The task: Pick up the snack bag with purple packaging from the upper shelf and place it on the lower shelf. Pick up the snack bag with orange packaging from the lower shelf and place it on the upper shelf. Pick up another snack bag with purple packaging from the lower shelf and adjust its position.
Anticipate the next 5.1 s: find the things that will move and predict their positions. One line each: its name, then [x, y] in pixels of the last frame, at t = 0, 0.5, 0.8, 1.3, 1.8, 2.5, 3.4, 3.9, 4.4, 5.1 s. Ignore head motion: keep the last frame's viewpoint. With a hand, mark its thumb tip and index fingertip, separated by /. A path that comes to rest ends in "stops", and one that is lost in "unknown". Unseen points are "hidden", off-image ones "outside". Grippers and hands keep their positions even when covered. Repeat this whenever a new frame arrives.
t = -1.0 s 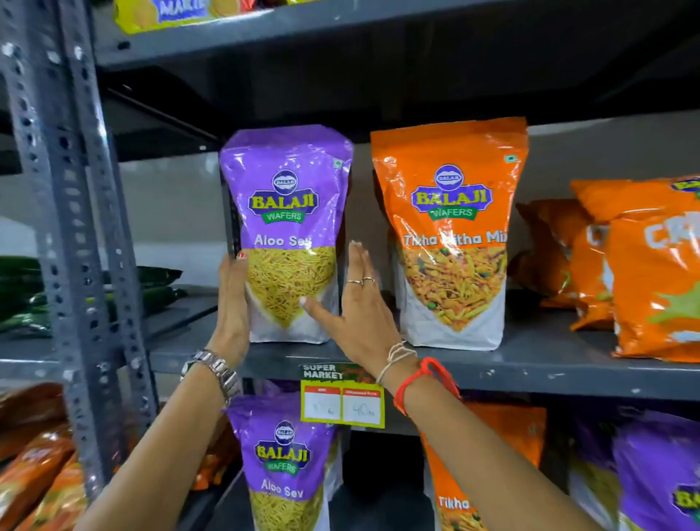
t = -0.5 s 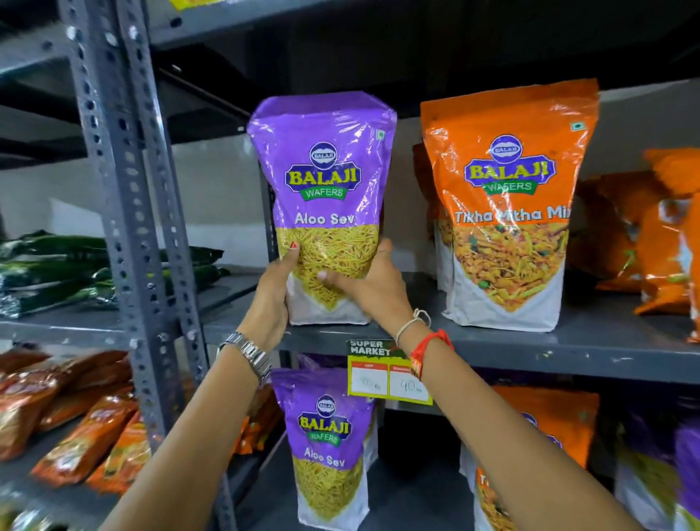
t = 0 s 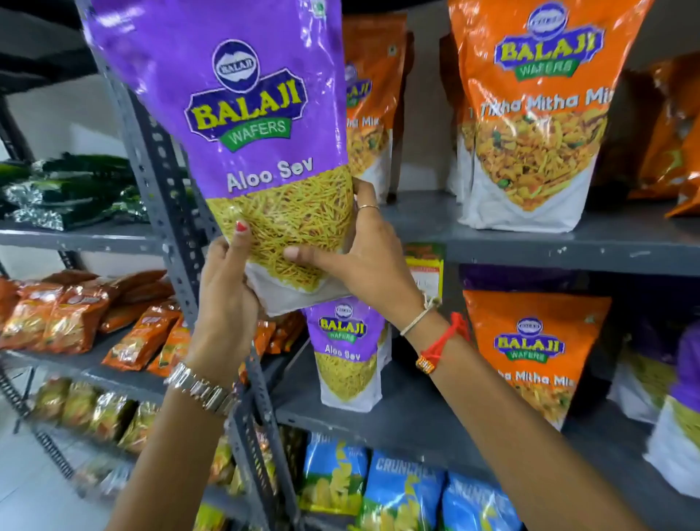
purple Balaji Aloo Sev bag: [257, 148] [326, 345] [380, 369] [410, 350] [410, 358] stops
orange Balaji Tikha Mitha Mix bag: [529, 359] [529, 359] [529, 359] [529, 359] [529, 359] [538, 373] [416, 160] [338, 92] [342, 119] [345, 190]
left hand: [245, 224]/[261, 221] [326, 420]/[306, 410] [383, 439]/[361, 431] [413, 400]/[387, 386] [503, 399]/[471, 378] [513, 422]/[498, 398] [359, 234]/[367, 218] [305, 115]/[309, 126] [309, 144]/[308, 148] [360, 346]/[342, 337]
right hand: [284, 248]/[334, 185] [356, 432]/[374, 370] [403, 447]/[414, 397] [426, 411]/[448, 372] [524, 395]/[584, 382] [537, 446]/[571, 424] [401, 266]/[469, 232] [331, 135]/[374, 130] [333, 158]/[365, 157] [457, 358]/[472, 353]

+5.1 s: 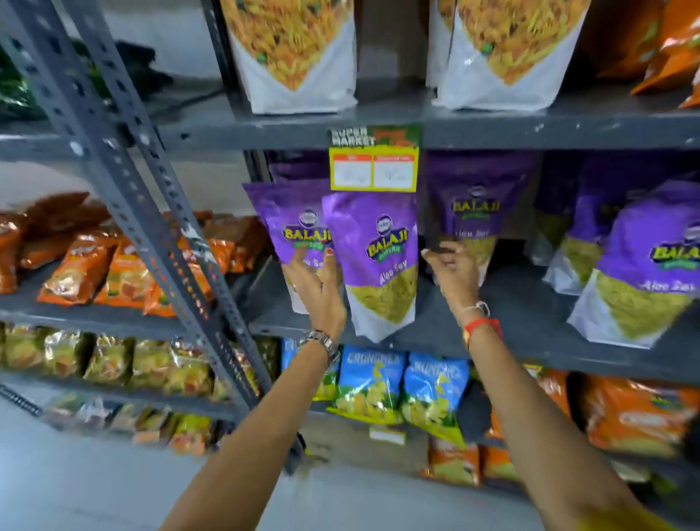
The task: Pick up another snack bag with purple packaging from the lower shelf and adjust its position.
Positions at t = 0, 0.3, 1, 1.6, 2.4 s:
purple Balaji Aloo Sev bag: [378, 261] [377, 258] [464, 242] [474, 246] [472, 247]
left hand: [331, 251]/[310, 245] [351, 277]/[345, 274] [424, 250]/[433, 254] [435, 251]/[449, 264] [430, 257]/[424, 257]
right hand: [423, 256]/[436, 251] [400, 256]/[411, 255] [475, 261]/[477, 261] [489, 261]/[487, 270] [507, 270]/[510, 273]

